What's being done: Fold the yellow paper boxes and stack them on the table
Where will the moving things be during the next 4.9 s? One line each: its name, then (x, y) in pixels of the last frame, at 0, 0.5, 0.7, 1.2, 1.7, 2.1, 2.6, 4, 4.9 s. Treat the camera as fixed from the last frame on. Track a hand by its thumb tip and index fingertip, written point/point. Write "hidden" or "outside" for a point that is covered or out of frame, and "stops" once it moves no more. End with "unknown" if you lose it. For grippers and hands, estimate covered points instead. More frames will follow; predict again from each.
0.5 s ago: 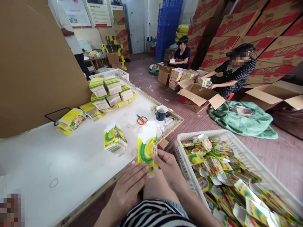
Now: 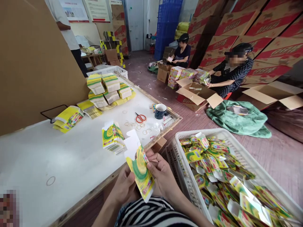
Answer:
yellow paper box: (140, 168) (141, 163) (143, 163) (145, 165) (148, 179) (145, 175) (148, 176) hidden hidden
yellow paper box: (109, 134) (109, 134) (109, 134) (109, 134) (109, 134) (109, 134) (109, 134) (141, 172) (143, 166)
left hand: (133, 175)/(145, 161) (141, 162)/(140, 153) (140, 165)/(131, 149) (143, 172)/(136, 151) (145, 178)/(138, 154) (142, 172)/(142, 157) (146, 173)/(144, 157) (134, 171)/(140, 156) (141, 167)/(141, 157)
right hand: (148, 164)/(148, 163) (146, 164)/(147, 166) (148, 165)/(149, 151) (148, 167)/(150, 150) (151, 160)/(150, 163) (149, 165)/(146, 157) (150, 161)/(147, 158) (146, 163)/(142, 163) (147, 168)/(149, 176)

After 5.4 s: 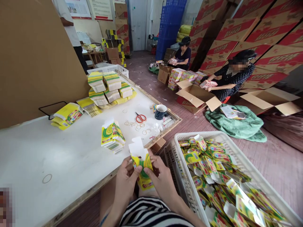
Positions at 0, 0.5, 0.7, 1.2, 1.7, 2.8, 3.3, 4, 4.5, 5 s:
yellow paper box: (143, 166) (148, 180) (150, 178) (148, 173) (148, 177) hidden hidden hidden hidden hidden
yellow paper box: (108, 132) (108, 132) (108, 132) (108, 132) (108, 132) (109, 132) (143, 151) (139, 166) (144, 171) (147, 179)
left hand: (142, 166)/(137, 156) (145, 181)/(143, 165) (146, 177)/(141, 155) (144, 173)/(144, 157) (145, 174)/(144, 157) (106, 146)/(110, 141) (132, 183)/(142, 174) (138, 165)/(142, 158) (140, 171)/(136, 154) (145, 178)/(143, 158)
right hand: (146, 168)/(147, 166) (152, 167)/(149, 171) (154, 161)/(149, 162) (151, 170)/(148, 159) (149, 167)/(146, 159) (163, 152)/(159, 151) (149, 154)/(149, 152) (143, 167)/(142, 166) (148, 166)/(146, 154) (152, 161)/(145, 158)

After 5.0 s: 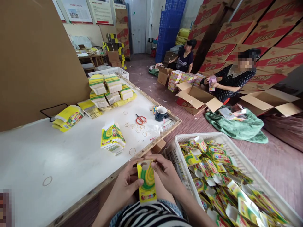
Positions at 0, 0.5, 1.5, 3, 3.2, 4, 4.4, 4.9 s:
yellow paper box: (108, 135) (108, 135) (108, 135) (139, 154) (141, 155) (139, 164) (145, 171) (147, 180)
left hand: (145, 179)/(144, 159) (145, 176)/(143, 159) (100, 146)/(107, 142) (138, 182)/(147, 176) (135, 174)/(133, 160) (138, 159)/(139, 155) (142, 172)/(135, 153) (144, 178)/(142, 158)
right hand: (152, 162)/(146, 159) (150, 170)/(146, 160) (178, 150)/(176, 148) (151, 157)/(148, 161) (152, 159)/(150, 159) (144, 166)/(144, 170) (150, 163)/(147, 154) (153, 161)/(147, 157)

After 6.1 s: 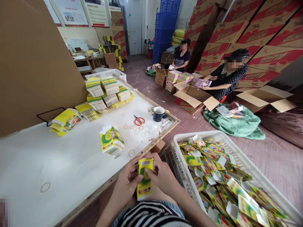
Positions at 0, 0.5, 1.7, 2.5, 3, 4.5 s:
yellow paper box: (145, 178) (161, 166) (200, 159) stops
yellow paper box: (107, 137) (107, 137) (133, 159) (136, 166) (139, 164) (147, 176)
left hand: (144, 174)/(142, 158) (141, 167)/(141, 154) (129, 182)/(139, 174) (136, 164)/(138, 155) (138, 162)/(136, 157) (146, 175)/(144, 159)
right hand: (150, 169)/(147, 160) (165, 156)/(162, 154) (143, 158)/(141, 156) (141, 168)/(141, 167) (143, 167)/(145, 170) (151, 168)/(148, 159)

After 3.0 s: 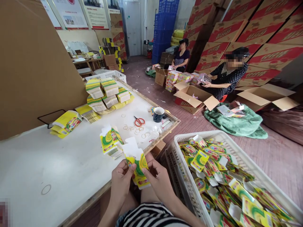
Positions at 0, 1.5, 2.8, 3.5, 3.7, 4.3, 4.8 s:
yellow paper box: (138, 166) (147, 178) hidden hidden hidden hidden hidden
yellow paper box: (107, 138) (107, 138) (107, 138) (141, 165) (140, 171) (143, 164) (149, 179)
left hand: (138, 164)/(135, 158) (146, 177)/(144, 160) (107, 148)/(102, 145) (137, 171)/(141, 161) (135, 173)/(143, 163) (141, 163)/(139, 154) (145, 177)/(144, 163)
right hand: (143, 169)/(145, 172) (151, 169)/(148, 161) (172, 158)/(175, 156) (148, 167)/(148, 165) (147, 172)/(148, 166) (147, 167)/(148, 168) (153, 164)/(149, 168)

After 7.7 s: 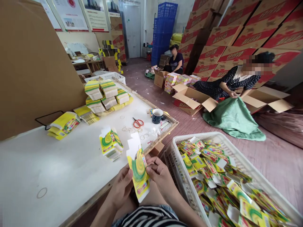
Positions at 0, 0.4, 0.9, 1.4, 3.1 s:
yellow paper box: (139, 170) (139, 166) (141, 165) (147, 180) (132, 187)
left hand: (132, 168)/(139, 160) (138, 167)/(140, 160) (139, 166)/(130, 154) (142, 177)/(137, 162) (132, 181)/(129, 169)
right hand: (146, 167)/(147, 165) (144, 169)/(143, 166) (146, 167)/(147, 162) (150, 169)/(148, 160) (152, 208)/(157, 209)

